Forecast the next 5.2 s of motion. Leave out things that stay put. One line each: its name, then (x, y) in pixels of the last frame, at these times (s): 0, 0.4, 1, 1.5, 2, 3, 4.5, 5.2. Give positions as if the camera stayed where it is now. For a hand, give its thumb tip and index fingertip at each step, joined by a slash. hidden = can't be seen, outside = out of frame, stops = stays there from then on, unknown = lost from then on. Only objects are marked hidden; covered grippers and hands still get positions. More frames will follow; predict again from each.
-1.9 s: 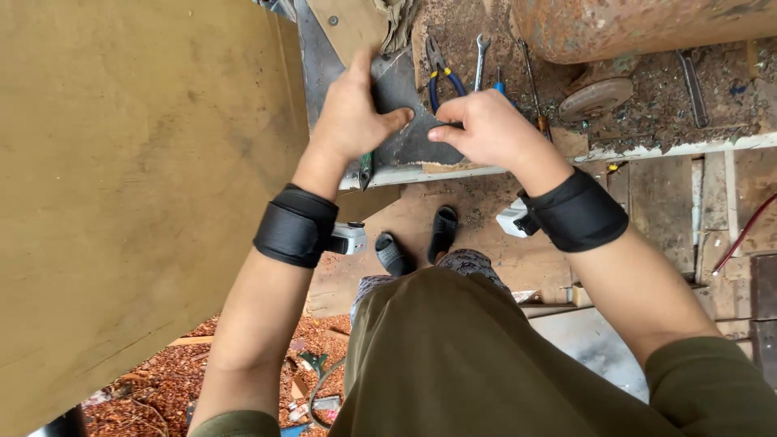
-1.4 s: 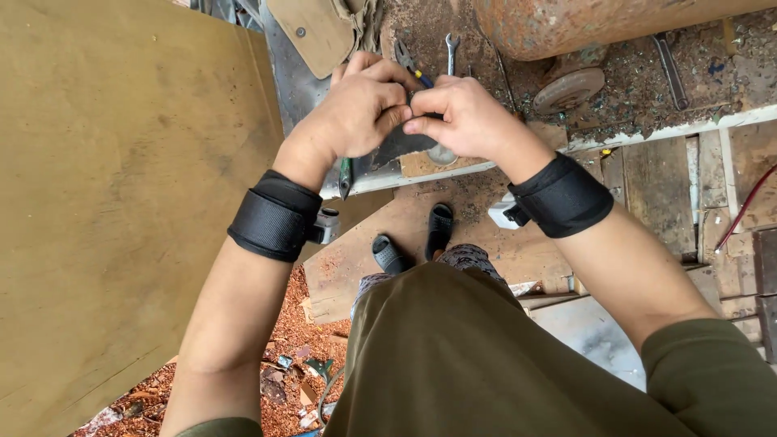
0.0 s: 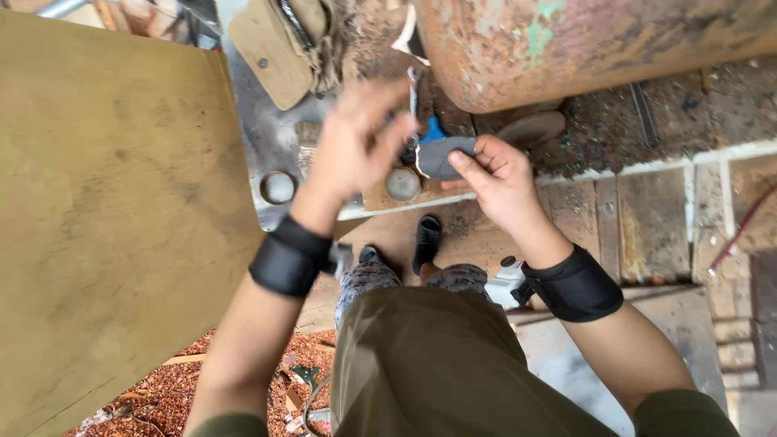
brass metal ring: (278, 187) (278, 187) (278, 187) (278, 187) (278, 187) (312, 182) stops
small torn sandpaper piece: (444, 157) (358, 186) (269, 186) (243, 208) (255, 193) (340, 185) (301, 176) (291, 173)
large dark sandpaper sheet: (412, 35) (425, 25) (437, 14) (444, 8) hidden hidden hidden hidden
left hand: (410, 120)/(405, 81) (355, 208)/(341, 178) (258, 190)/(258, 191) (234, 210)/(234, 208) (239, 197)/(238, 195) (320, 193)/(301, 177) (303, 195)/(304, 190) (306, 197)/(301, 193)
right hand: (454, 157)/(449, 156) (368, 188)/(370, 180) (392, 63)/(400, 44) (429, 40)/(441, 8) (346, 73)/(349, 58) (338, 202)/(342, 169) (303, 180)/(297, 166) (293, 180)/(295, 168)

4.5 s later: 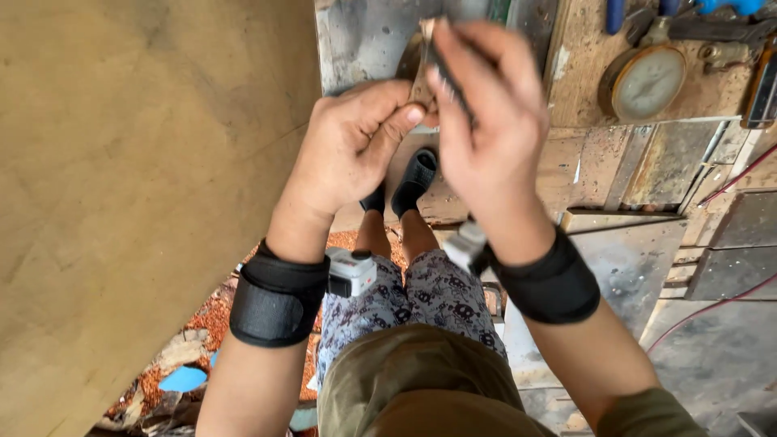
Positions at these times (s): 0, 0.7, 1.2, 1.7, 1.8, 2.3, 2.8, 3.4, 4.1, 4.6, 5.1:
brass metal ring: (416, 68) (409, 63) (415, 76) (402, 62) (402, 57) (408, 61) (402, 50) (403, 54) (367, 124) (488, 150) (576, 151)
small torn sandpaper piece: (442, 67) (427, 53) (430, 81) (420, 57) (418, 51) (418, 63) (418, 47) (409, 33) (441, 43) (454, 61) (489, 55)
left hand: (425, 113)/(424, 99) (427, 116)/(418, 103) (416, 117)/(410, 109) (414, 106)/(406, 96) (419, 108)/(409, 97) (413, 111)/(402, 104) (417, 111)/(405, 102) (418, 106)/(405, 97) (391, 175)/(381, 151) (463, 201)/(456, 179) (455, 80)/(465, 29)
right hand: (444, 79)/(446, 37) (434, 78)/(442, 42) (429, 45)/(433, 35) (430, 18)/(442, 27) (427, 25)/(440, 31) (415, 27)/(422, 22) (430, 45)/(430, 18) (423, 16)/(429, 14) (435, 42)/outside (532, 124)/(485, 110) (606, 121)/(546, 111)

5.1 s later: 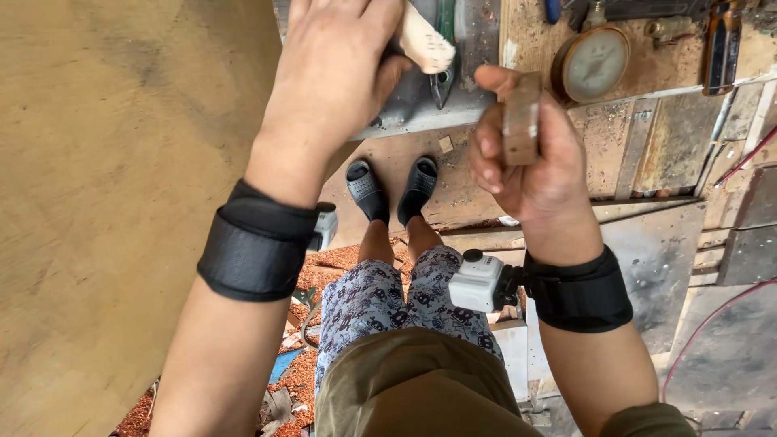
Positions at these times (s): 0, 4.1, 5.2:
brass metal ring: (522, 119) (370, 91) (377, 79)
small torn sandpaper piece: (424, 40) (360, 91) (369, 51)
left hand: (399, 67)/(396, 20) (365, 104)/(340, 79) (362, 104)/(350, 20)
right hand: (538, 85)/(487, 85) (392, 66)/(392, 108) (393, 69)/(390, 99)

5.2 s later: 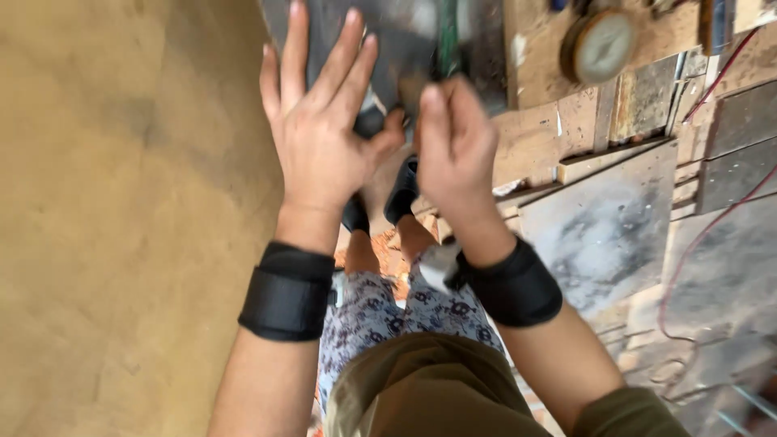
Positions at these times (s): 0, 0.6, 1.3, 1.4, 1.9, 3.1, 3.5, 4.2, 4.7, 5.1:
brass metal ring: (415, 95) (390, 39) (388, 59) (384, 59) (406, 94) (540, 150) (532, 167) (424, 218) (381, 265) (388, 245)
small torn sandpaper piece: (398, 63) (385, 63) (389, 82) (390, 80) (396, 80) (413, 88) (413, 88) (413, 88) (402, 85) (469, 59)
left hand: (394, 117)/(382, 38) (396, 121)/(372, 40) (390, 121)/(362, 43) (390, 121)/(362, 42) (388, 113)/(361, 40) (415, 135)/(408, 80) (537, 188)/(516, 189) (410, 230)/(422, 230) (374, 289)/(384, 256) (410, 274)/(395, 235)
right hand: (434, 83)/(428, 112) (407, 38)/(405, 71) (406, 47)/(406, 78) (405, 44)/(405, 76) (421, 79)/(423, 110) (581, 101)/(577, 148) (543, 108)/(551, 154) (480, 162)/(475, 166) (396, 153)/(405, 106) (507, 129)/(494, 119)

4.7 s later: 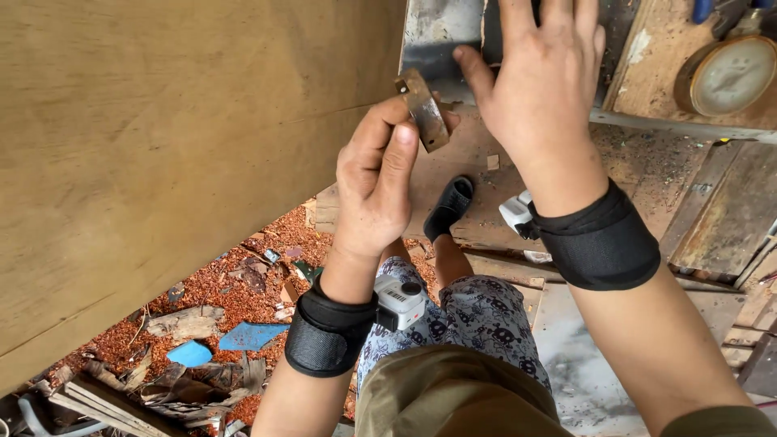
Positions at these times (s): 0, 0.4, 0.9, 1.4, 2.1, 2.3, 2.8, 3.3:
brass metal ring: (422, 109) (440, 84) (550, 9) outside (563, 14) (547, 19) (546, 17) (550, 3)
small torn sandpaper piece: (500, 27) (575, 12) (580, 58) (606, 41) (611, 54) (588, 52) (604, 53) (605, 40)
left hand: (407, 123)/(428, 112) (448, 122)/(449, 86) (544, 41)/(555, 32) (548, 22)/(553, 27) (551, 38)/(549, 34) (544, 37)/(551, 26) (539, 30)/(542, 15) (542, 17)/(549, 5)
right hand: (477, 44)/outside (598, 33)/(592, 7) (587, 33)/(603, 26) outside (590, 2)/outside (565, 3)/outside (590, 3)/(599, 13) outside/(589, 3)

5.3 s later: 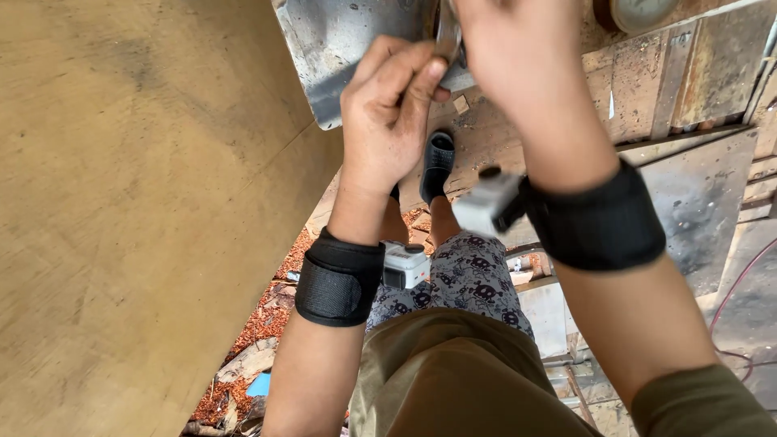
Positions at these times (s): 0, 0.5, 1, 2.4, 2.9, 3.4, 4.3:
brass metal ring: (446, 29) (442, 39) (444, 40) hidden (436, 30) (443, 35) (431, 47)
small torn sandpaper piece: hidden hidden (492, 40) (486, 20) hidden hidden (496, 62)
left hand: (441, 65)/(446, 49) (435, 73)/(438, 59) (439, 71)/(443, 56) (438, 53)/(433, 33) (437, 58)/(432, 39) (444, 59)/(439, 42) (401, 58)/(385, 47)

